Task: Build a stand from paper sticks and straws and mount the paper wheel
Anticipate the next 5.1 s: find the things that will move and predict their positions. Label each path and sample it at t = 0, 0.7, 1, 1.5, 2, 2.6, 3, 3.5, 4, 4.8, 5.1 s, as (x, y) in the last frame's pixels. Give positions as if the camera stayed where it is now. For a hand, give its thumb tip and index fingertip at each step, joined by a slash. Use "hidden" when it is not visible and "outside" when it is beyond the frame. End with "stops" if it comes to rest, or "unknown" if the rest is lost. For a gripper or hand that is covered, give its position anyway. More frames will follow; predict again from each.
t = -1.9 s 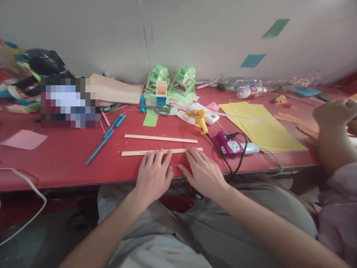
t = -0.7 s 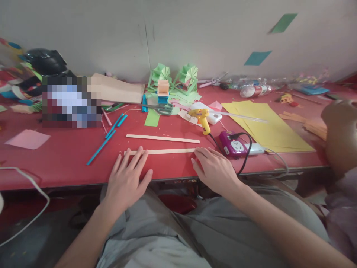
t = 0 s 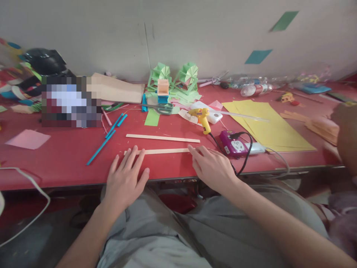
left hand: (145, 169)/(144, 150) (147, 168)/(145, 150) (148, 168)/(147, 150) (148, 166)/(146, 150) (150, 165)/(147, 151) (151, 166)/(153, 150) (157, 166)/(155, 151) (158, 166)/(160, 151) (162, 164)/(162, 150) (138, 139)/(142, 135) (143, 147)/(145, 146)
right hand: (197, 157)/(190, 147) (192, 160)/(190, 158) (193, 160)/(191, 157) (195, 153)/(192, 155) (178, 156)/(174, 150) (172, 163)/(169, 158) (171, 163)/(168, 156) (171, 163)/(167, 154) (183, 143)/(179, 142) (192, 137)/(188, 140) (189, 144)/(189, 142)

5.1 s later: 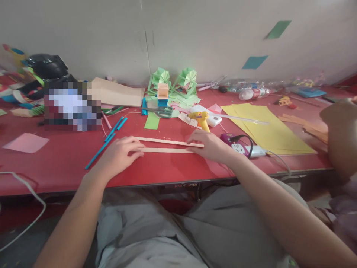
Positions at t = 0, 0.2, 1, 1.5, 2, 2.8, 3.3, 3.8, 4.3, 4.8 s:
left hand: (143, 150)/(145, 150) (142, 150)/(144, 152) (138, 141)/(143, 143) (166, 166)/(165, 150) (142, 165)/(141, 150) (138, 163)/(137, 147) (138, 163)/(138, 148) (138, 161)/(137, 146) (135, 160)/(135, 147) (129, 152)/(134, 146)
right hand: (189, 147)/(189, 146) (193, 151)/(191, 152) (196, 140)/(193, 143) (180, 158)/(177, 152) (180, 157)/(177, 153) (181, 158)/(179, 153) (187, 160)/(193, 154) (195, 158)/(199, 156) (205, 146)/(209, 152) (186, 147)/(184, 141)

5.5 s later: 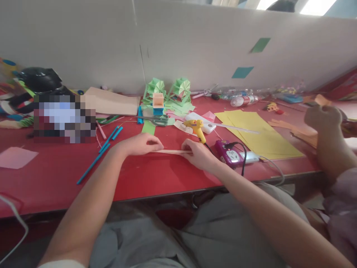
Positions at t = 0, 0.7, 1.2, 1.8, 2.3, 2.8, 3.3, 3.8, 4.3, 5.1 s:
pale peach folded paper strip: (167, 152) (166, 138) (173, 153) (171, 156) (171, 161) (169, 140) (185, 139) (177, 135) (174, 133) (164, 125)
left hand: (163, 148)/(162, 148) (159, 135)/(157, 139) (181, 146)/(177, 148) (180, 147)/(177, 149) (175, 139)/(174, 139) (160, 129)/(155, 126) (173, 152)/(175, 145) (176, 144)/(178, 139) (177, 143)/(176, 141) (164, 128)/(166, 131)
right hand: (183, 153)/(183, 151) (190, 139)/(192, 137) (180, 138)/(181, 145) (178, 145)/(174, 146) (178, 150)/(168, 142) (174, 151)/(177, 156) (186, 138)/(185, 142) (184, 140)/(182, 136) (175, 148)/(179, 144) (165, 148)/(173, 149)

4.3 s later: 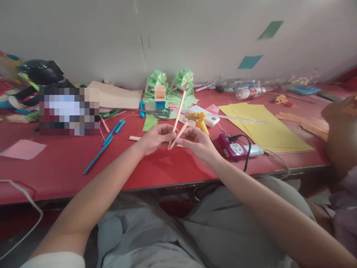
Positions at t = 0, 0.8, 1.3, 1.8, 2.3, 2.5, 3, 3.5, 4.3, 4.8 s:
pale peach folded paper strip: (176, 125) (166, 117) (168, 124) (173, 133) (163, 127) (162, 128) (168, 123) (164, 120) (164, 120) (163, 117)
left hand: (179, 135)/(177, 133) (166, 120)/(168, 123) (173, 140)/(172, 128) (177, 137)/(173, 137) (166, 123)/(165, 122) (163, 120)/(162, 120) (166, 123)/(165, 127) (169, 131)/(166, 129) (171, 134)/(168, 127) (172, 136)/(169, 129)
right hand: (177, 139)/(181, 136) (166, 140)/(175, 142) (170, 128)/(170, 126) (169, 131)/(173, 130) (169, 140)/(172, 139) (165, 148)/(162, 142) (172, 137)/(163, 134) (170, 138)/(164, 139) (169, 139)/(164, 141) (166, 137)/(167, 142)

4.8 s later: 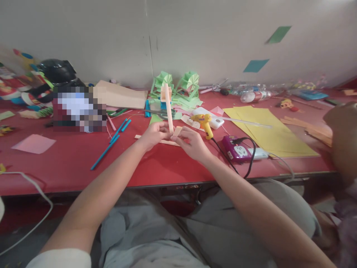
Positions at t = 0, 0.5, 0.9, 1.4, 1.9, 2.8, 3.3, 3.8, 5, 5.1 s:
pale peach folded paper strip: (170, 117) (176, 117) (182, 117) (185, 116) (194, 115) (175, 134) (172, 130) (173, 131) (167, 121) (167, 120)
left hand: (178, 136)/(175, 130) (180, 142)/(177, 134) (179, 144)/(178, 139) (180, 140)/(178, 140) (181, 138)/(177, 136) (175, 133)/(174, 130) (174, 130)/(171, 127) (175, 133)/(177, 129) (169, 121)/(166, 115) (168, 121)/(166, 115)
right hand: (172, 137)/(172, 141) (177, 131)/(181, 129) (177, 131)/(180, 127) (180, 130)/(181, 129) (182, 127)/(185, 129) (173, 139)/(173, 141) (174, 135)/(175, 144) (178, 134)/(179, 138) (184, 127)/(182, 131) (185, 126)/(183, 130)

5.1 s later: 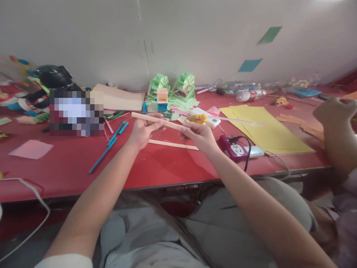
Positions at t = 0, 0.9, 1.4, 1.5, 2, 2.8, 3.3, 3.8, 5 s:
pale peach folded paper strip: (163, 122) (163, 122) (165, 123) (169, 125) (176, 132) (166, 126) (164, 127) (166, 123) (162, 120)
left hand: (164, 122)/(162, 116) (164, 121)/(160, 117) (164, 120)/(162, 116) (166, 123)/(166, 116) (172, 132)/(174, 129) (167, 126)/(167, 120) (168, 128)/(167, 122) (167, 124)/(166, 120) (162, 119)/(159, 116)

